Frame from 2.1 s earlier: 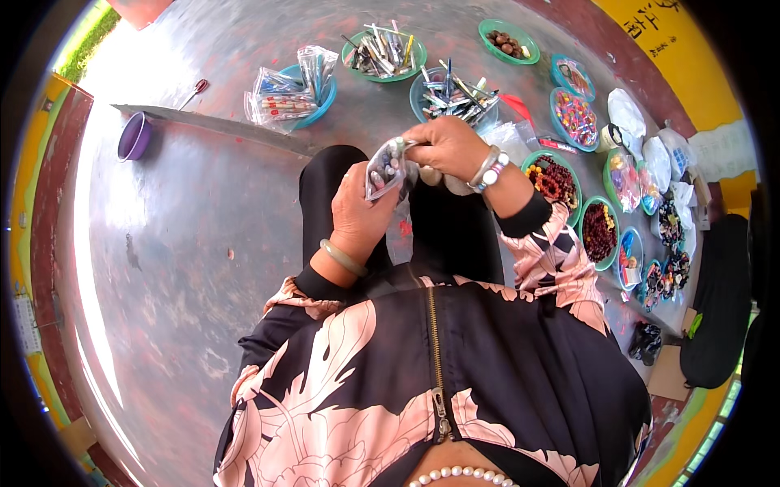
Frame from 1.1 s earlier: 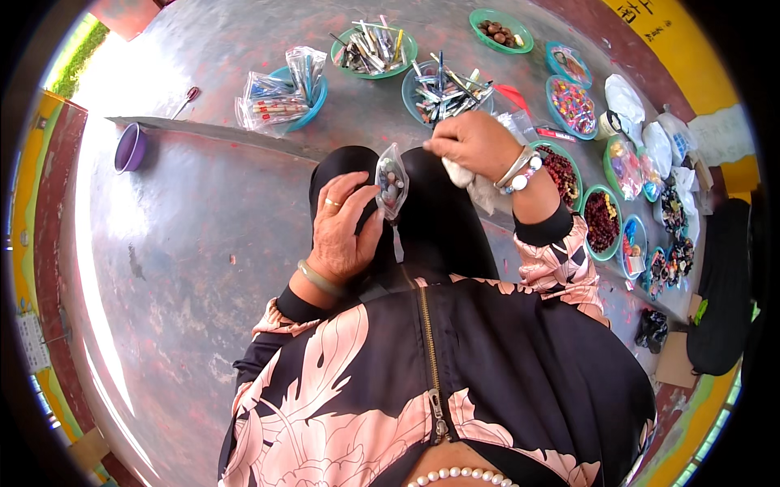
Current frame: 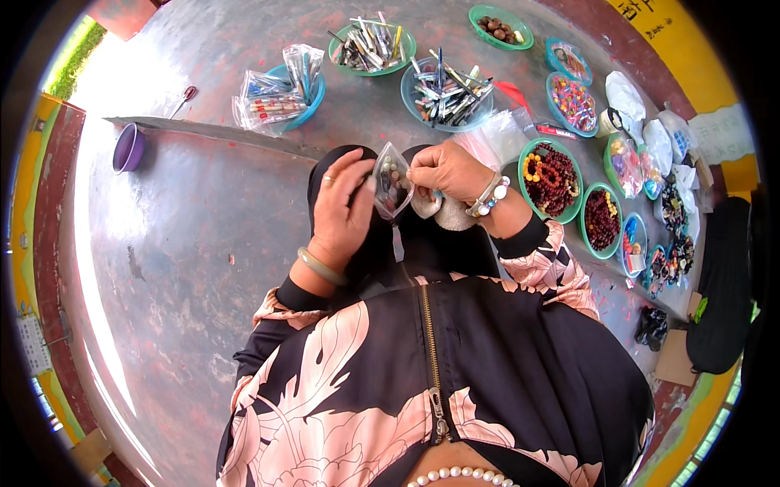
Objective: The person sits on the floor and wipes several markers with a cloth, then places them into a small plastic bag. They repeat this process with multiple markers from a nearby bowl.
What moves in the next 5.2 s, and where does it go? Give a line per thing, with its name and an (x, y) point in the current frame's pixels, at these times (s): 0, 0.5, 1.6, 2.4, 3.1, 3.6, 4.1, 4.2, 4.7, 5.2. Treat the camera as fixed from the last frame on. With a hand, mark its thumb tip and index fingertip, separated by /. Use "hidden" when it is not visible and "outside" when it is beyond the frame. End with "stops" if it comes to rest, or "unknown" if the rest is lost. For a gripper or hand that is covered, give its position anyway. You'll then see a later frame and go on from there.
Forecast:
small clear plastic bag of markers: (391, 181) (394, 182) (394, 195) (397, 208) stops
beige cloth with blue stripes: (444, 209) (444, 211) (446, 225) (451, 231) (450, 232) (452, 214) (486, 157) (485, 161) (484, 160) (523, 195)
dark grey slim marker: hidden hidden hidden hidden hidden hidden hidden hidden (481, 100) (465, 134)
left hand: (367, 181)/(370, 165) (383, 194)/(374, 202) (381, 207)/(373, 211) (382, 214)/(380, 197) (385, 239)/(398, 221) (374, 220)/(383, 214) (351, 182)/(353, 176) (350, 185)/(352, 180) (349, 186)/(350, 182) (417, 144)/(423, 102)
right hand: (410, 177)/(415, 189) (409, 175)/(412, 189) (411, 194)/(416, 204) (418, 209)/(425, 219) (414, 205)/(419, 214) (429, 186)/(438, 202) (474, 112)/(480, 108) (471, 108)/(483, 104) (475, 106)/(479, 110) (515, 157)/(512, 154)

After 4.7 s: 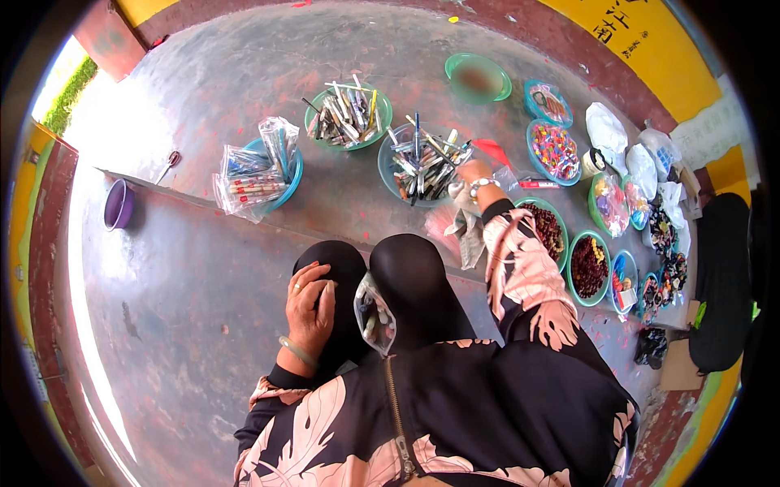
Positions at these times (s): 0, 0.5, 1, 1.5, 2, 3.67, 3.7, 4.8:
beige cloth with blue stripes: (467, 225) (501, 287) (551, 258) (530, 245) (492, 271) (501, 274) (514, 283) (422, 358)
dark grey slim marker: (461, 162) (440, 232) (432, 235) (455, 264) (491, 249) (438, 290) (438, 289) (396, 331)
left hand: (330, 287)/(330, 282) (388, 269)/(390, 228) (386, 274)/(384, 295) (408, 303)/(405, 318) (461, 293)/(450, 303) (405, 346)/(381, 357) (402, 346)/(376, 355) (355, 320)/(345, 327)
right hand: (455, 169)/(460, 173) (493, 251)/(489, 246) (610, 212)/(594, 192) (576, 219)/(558, 203) (454, 277)/(461, 246) (516, 240)/(515, 220) (508, 247)/(504, 222) (411, 332)/(408, 322)

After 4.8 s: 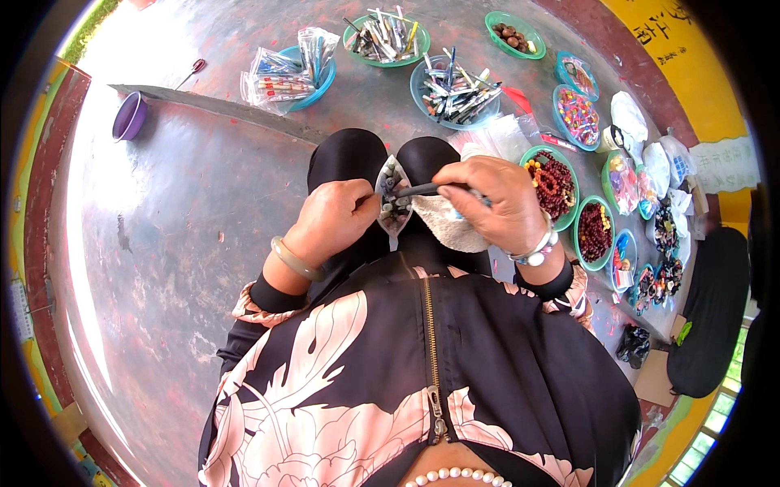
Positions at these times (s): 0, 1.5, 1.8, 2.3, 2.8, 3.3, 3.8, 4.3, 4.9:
small clear plastic bag of markers: (394, 197) (394, 205) (397, 207) (400, 214) (395, 220) stops
beige cloth with blue stripes: (452, 224) (434, 235) (438, 246) (455, 235) (480, 164) (451, 145) (480, 150) (513, 225) (560, 155)
dark grey slim marker: (429, 189) (396, 202) (398, 213) hidden hidden hidden hidden hidden hidden
white slim marker: hidden hidden hidden hidden hidden hidden (480, 113) (478, 149) (460, 160)
left hand: (375, 197)/(362, 205) (370, 209)/(366, 213) (377, 216)/(372, 217) (376, 212)/(371, 217) (366, 184)/(366, 180) (368, 181)/(363, 183) (363, 165)/(363, 166) (463, 132)/(476, 113) (439, 133)/(440, 132)
right hand: (445, 193)/(443, 179) (407, 201)/(402, 195) (414, 215)/(411, 216) (424, 205)/(418, 192) (471, 117)/(468, 121) (457, 96)/(455, 99) (484, 109)/(479, 112) (494, 198)/(496, 195) (607, 120)/(578, 117)

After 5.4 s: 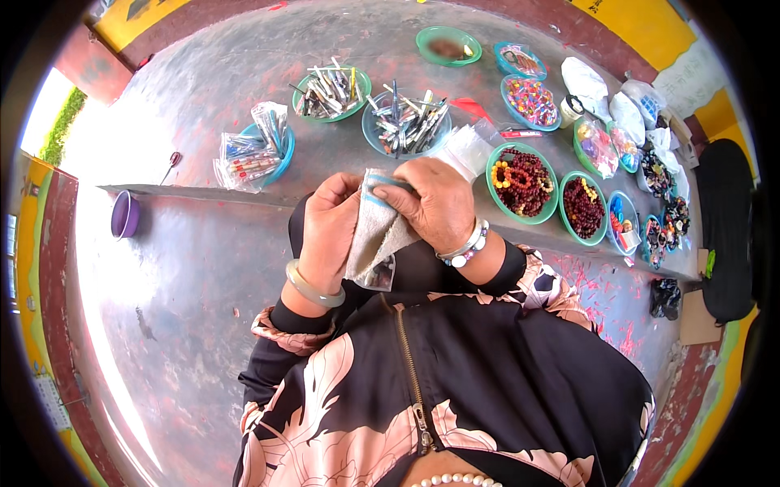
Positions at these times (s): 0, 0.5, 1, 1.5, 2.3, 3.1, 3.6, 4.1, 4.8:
small clear plastic bag of markers: (377, 272) (377, 272) (377, 272) (377, 272) (376, 265) (377, 254) (366, 246) (363, 242) (370, 245)
beige cloth with blue stripes: (379, 229) (372, 223) (390, 219) (441, 215) (455, 241) (450, 215) (438, 202) (434, 203) (442, 208)
white slim marker: (389, 192) (372, 191) (353, 191) (318, 168) (415, 248) (376, 246) (369, 241) (367, 241) (360, 228)
left hand: (363, 187)/(369, 185) (358, 202)/(368, 197) (316, 190)/(323, 181) (243, 191)/(252, 182) (353, 260)/(340, 249) (353, 238)/(352, 241) (337, 229)/(339, 235) (334, 224)/(339, 230) (348, 232)/(351, 237)
right hand: (380, 198)/(398, 173) (375, 216)/(394, 197) (393, 211)/(414, 193) (448, 198)/(442, 188) (475, 232)/(468, 230) (387, 255)/(394, 247) (383, 252)/(382, 238) (380, 252)/(378, 240) (369, 235)/(381, 231)

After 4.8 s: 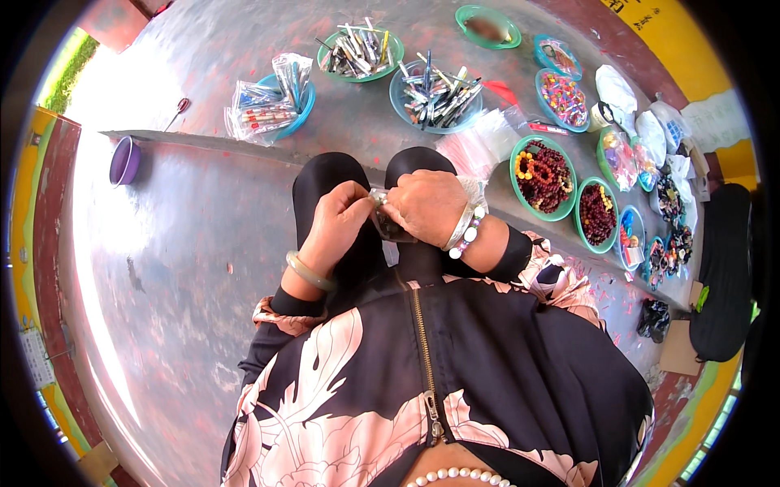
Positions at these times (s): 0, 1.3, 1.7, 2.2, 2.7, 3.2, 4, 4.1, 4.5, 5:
beige cloth with blue stripes: (472, 191) (444, 163) (488, 194) (516, 228) (446, 140) (431, 192) (470, 209) (496, 195) (505, 231) (488, 230)
black marker with white label: hidden hidden (459, 135) (449, 180) hidden hidden (413, 193) (370, 179) (409, 170) (435, 184)
left hand: (366, 201)/(369, 206) (338, 195)/(340, 189) (339, 181)/(340, 171) (403, 189)/(409, 172) (429, 204)/(434, 190) (425, 204)/(424, 197) (395, 204)/(387, 195) (345, 195)/(340, 191) (357, 198)/(355, 195) (372, 215)/(348, 215)
right hand: (389, 208)/(403, 205) (432, 129)/(431, 137) (480, 158)/(475, 168) (502, 193)/(499, 200) (507, 112)/(496, 85) (434, 206)/(418, 164) (451, 186)/(466, 176) (484, 167)/(491, 158) (499, 175)/(488, 151) (498, 181)/(490, 165)

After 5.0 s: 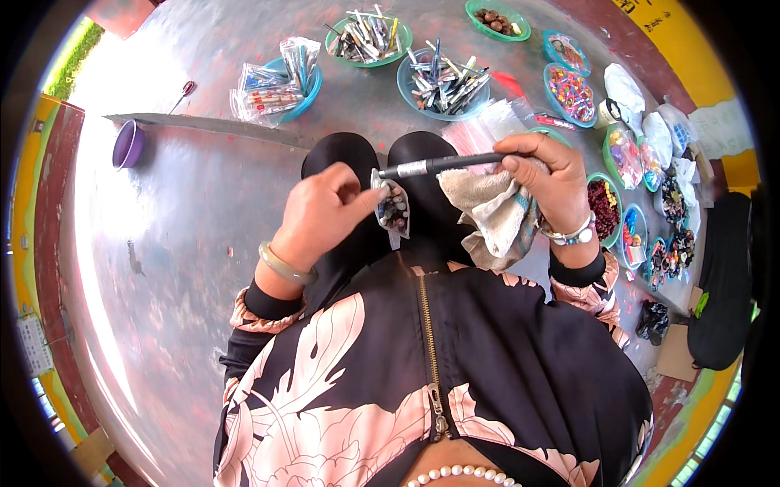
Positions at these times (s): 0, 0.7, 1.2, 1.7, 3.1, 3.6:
beige cloth with blue stripes: (494, 212) (475, 256) (436, 238) (426, 236) (469, 199) (452, 140)
black marker with white label: (441, 163) (393, 201) (390, 198) hidden hidden hidden
left hand: (376, 195)/(352, 194) (380, 218)/(370, 225) (375, 212)/(371, 224) (371, 211)/(369, 227) (351, 202)/(347, 211) (349, 192)/(351, 188)
right hand: (505, 163)/(497, 147) (410, 209)/(414, 202) (399, 192)/(407, 188) (402, 203)/(399, 194) (455, 150)/(439, 147) (439, 87)/(438, 95)

